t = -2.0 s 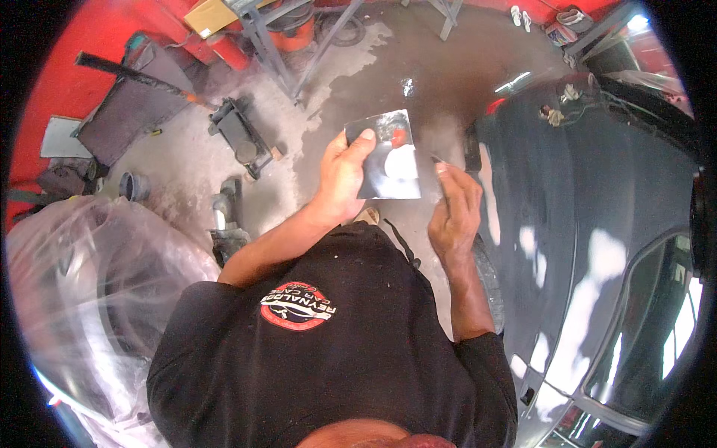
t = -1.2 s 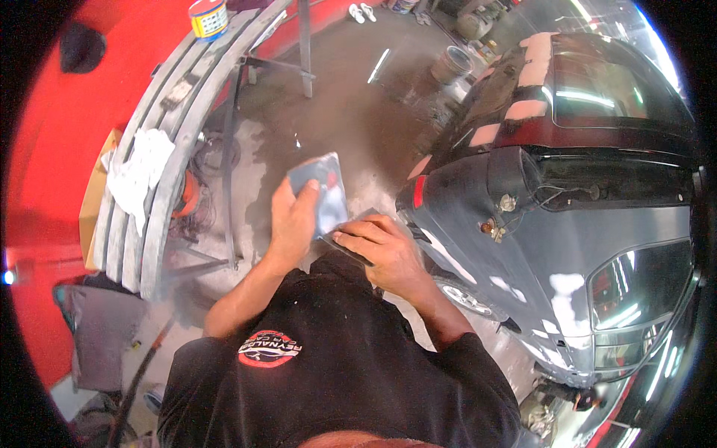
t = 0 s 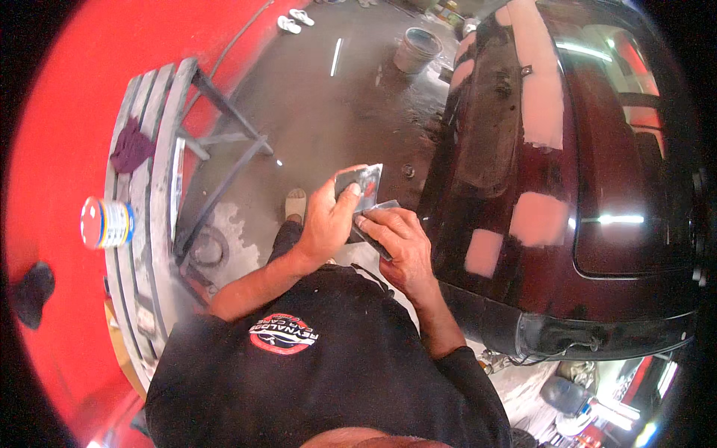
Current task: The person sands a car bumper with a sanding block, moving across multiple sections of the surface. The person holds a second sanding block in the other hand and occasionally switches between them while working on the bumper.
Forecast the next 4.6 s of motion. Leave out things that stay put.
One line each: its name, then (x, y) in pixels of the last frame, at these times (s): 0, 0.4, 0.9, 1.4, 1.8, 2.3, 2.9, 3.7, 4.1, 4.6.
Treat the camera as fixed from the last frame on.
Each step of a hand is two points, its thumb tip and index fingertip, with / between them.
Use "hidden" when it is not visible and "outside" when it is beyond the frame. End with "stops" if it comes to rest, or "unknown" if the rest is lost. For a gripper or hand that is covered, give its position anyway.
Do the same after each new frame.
metal putty spreader with filler and red hardener: (358, 196) (343, 59) (377, 13) outside outside outside outside outside outside outside
metal putty spreader: (378, 227) (358, 69) (398, 21) (427, 2) outside outside outside outside outside outside
left hand: (355, 184)/(364, 172) (336, 42)/(347, 45) (374, 2)/(386, 7) outside outside outside outside outside outside outside
right hand: (379, 251)/(361, 221) (362, 95)/(345, 53) (397, 39)/(385, 15) (433, 11)/outside outside outside outside outside outside outside

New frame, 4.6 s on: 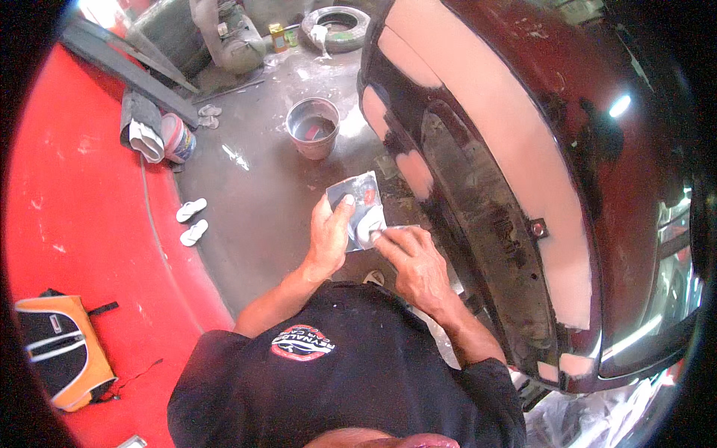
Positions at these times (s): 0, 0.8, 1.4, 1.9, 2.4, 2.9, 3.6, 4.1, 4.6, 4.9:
metal putty spreader with filler and red hardener: (357, 213) (372, 209) (369, 229) (379, 222) (385, 223) (385, 234) (376, 218) (390, 228) (373, 227) (347, 222)
metal putty spreader: (393, 244) (413, 262) (404, 256) (398, 244) (414, 244) (434, 238) (399, 260) (415, 254) (391, 255) (390, 273)
left hand: (350, 196)/(356, 186) (365, 198)/(370, 187) (361, 215)/(372, 206) (375, 211)/(382, 201) (376, 209)/(386, 203) (377, 212)/(389, 206) (365, 203)/(372, 195) (383, 213)/(391, 204) (369, 223)/(379, 211) (336, 211)/(342, 202)
right hand: (401, 263)/(380, 242) (421, 277)/(404, 256) (419, 273)/(390, 256) (405, 264)/(385, 242) (420, 265)/(408, 237) (430, 259)/(417, 240) (415, 282)/(392, 260) (422, 276)/(405, 255) (393, 271)/(374, 252) (399, 287)/(380, 271)

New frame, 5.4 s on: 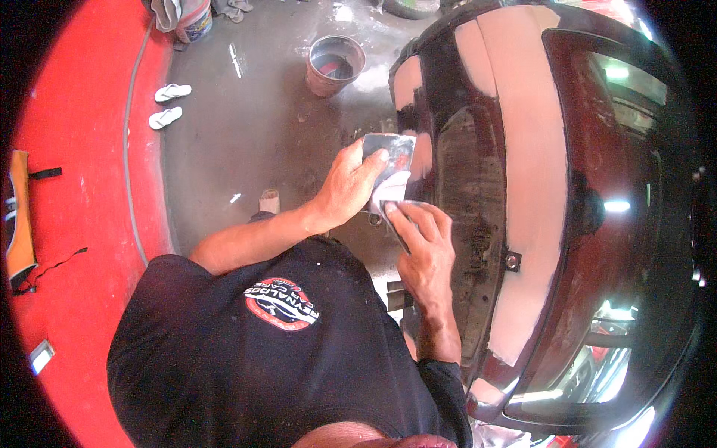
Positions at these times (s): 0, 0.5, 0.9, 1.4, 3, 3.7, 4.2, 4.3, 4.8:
metal putty spreader with filler and red hardener: (388, 171) (401, 173) (379, 157) (385, 172) (390, 183) (436, 175) (485, 229) (484, 244) (504, 281)
metal putty spreader: (401, 223) (404, 206) (415, 231) (398, 224) (444, 222) (470, 233) (505, 271) (515, 290) (492, 315)
left hand: (389, 154)/(400, 150) (396, 166)/(407, 163) (374, 140)/(387, 137) (387, 156)/(398, 153) (392, 151)/(409, 156) (440, 164)/(442, 167) (492, 219)/(492, 212) (498, 227)/(498, 224) (518, 273)/(514, 267)
right hand: (413, 244)/(399, 210) (401, 225)/(391, 193) (413, 245)/(405, 220) (421, 240)/(401, 211) (428, 231)/(434, 207) (450, 261)/(473, 236) (488, 290)/(501, 273) (501, 299)/(517, 287) (482, 324)/(493, 309)

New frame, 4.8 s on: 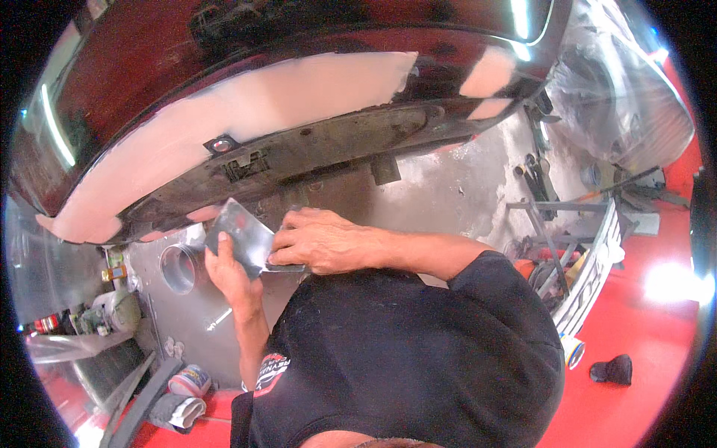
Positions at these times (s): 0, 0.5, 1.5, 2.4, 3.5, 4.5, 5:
metal putty spreader with filler and red hardener: (241, 236) (238, 302) (266, 302) (260, 327) (264, 306) (290, 309) (283, 323)
metal putty spreader: (288, 246) (282, 290) (312, 346) (303, 326) (332, 321) (357, 318) (351, 321)
left hand: (217, 234)/(221, 223) (219, 295)/(225, 281) (252, 295)/(260, 284) (239, 317)/(254, 305) (244, 298)/(253, 280) (271, 296)/(286, 279) (260, 306)/(280, 293)
right hand: (300, 267)/(273, 263) (289, 303)/(262, 289) (327, 353)/(298, 346) (314, 325)/(281, 323) (344, 326)/(314, 320) (359, 320)/(339, 310) (358, 322)/(326, 317)

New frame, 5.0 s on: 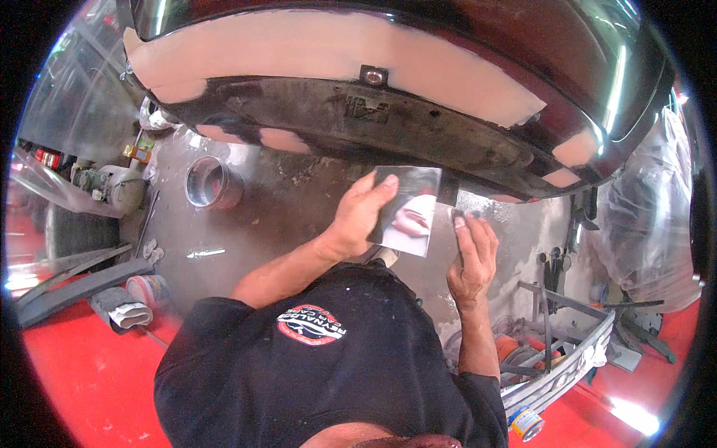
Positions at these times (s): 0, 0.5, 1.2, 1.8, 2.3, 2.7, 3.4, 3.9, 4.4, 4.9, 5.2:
metal putty spreader with filler and red hardener: (404, 209) (414, 176) (411, 174) (459, 153) (459, 178) (463, 178) (469, 171) (474, 175) stops
metal putty spreader: (466, 233) (438, 249) (461, 231) (533, 232) (589, 163) (593, 143) (558, 159) (593, 141) (563, 157) (596, 145) (586, 146)
left hand: (399, 179)/(418, 181) (410, 162)/(419, 153) (404, 156)/(418, 141) (451, 130)/(455, 126) (455, 160)/(452, 156) (460, 162)/(457, 158) (466, 156)/(465, 154) (472, 159)/(469, 158) stops
right hand: (462, 243)/(454, 216) (442, 268)/(434, 239) (463, 246)/(458, 217) (528, 237)/(538, 221) (582, 174)/(594, 154) (585, 149)/(595, 130) (554, 162)/(558, 147) (586, 150)/(594, 129) (558, 164)/(565, 144) (590, 148)/(598, 132) (579, 154)/(587, 134)

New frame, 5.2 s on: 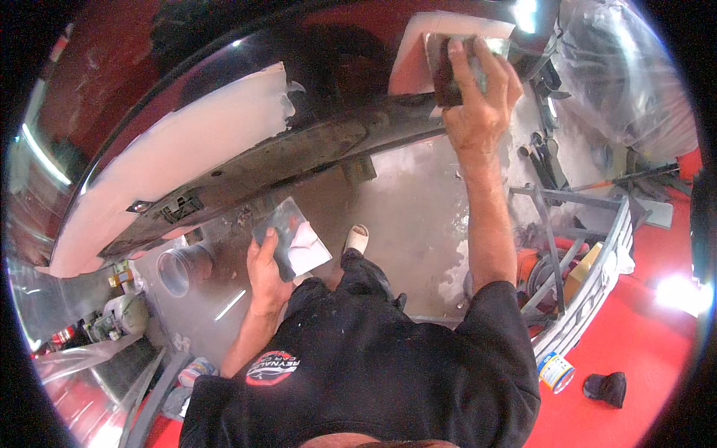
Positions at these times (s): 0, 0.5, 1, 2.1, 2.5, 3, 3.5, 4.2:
metal putty spreader with filler and red hardener: (290, 240) (297, 236) (298, 233) (315, 228) (317, 232) (314, 225) (342, 191) (344, 219)
metal putty spreader: (462, 69) (435, 122) (448, 92) (397, 219) (501, 55) (454, 113) (402, 226) (472, 114)
left hand: (272, 228)/(281, 217) (278, 226)/(287, 212) (276, 228)/(285, 208) (288, 205)/(307, 195) (288, 214)/(309, 203) (280, 211)/(310, 197) (326, 184)/(329, 159) (331, 207)/(332, 199)
right hand: (458, 87)/(445, 49) (429, 126)/(423, 102) (440, 103)/(428, 73) (405, 233)/(384, 209) (498, 74)/(504, 30) (446, 118)/(449, 95) (392, 243)/(387, 215) (457, 114)/(468, 101)

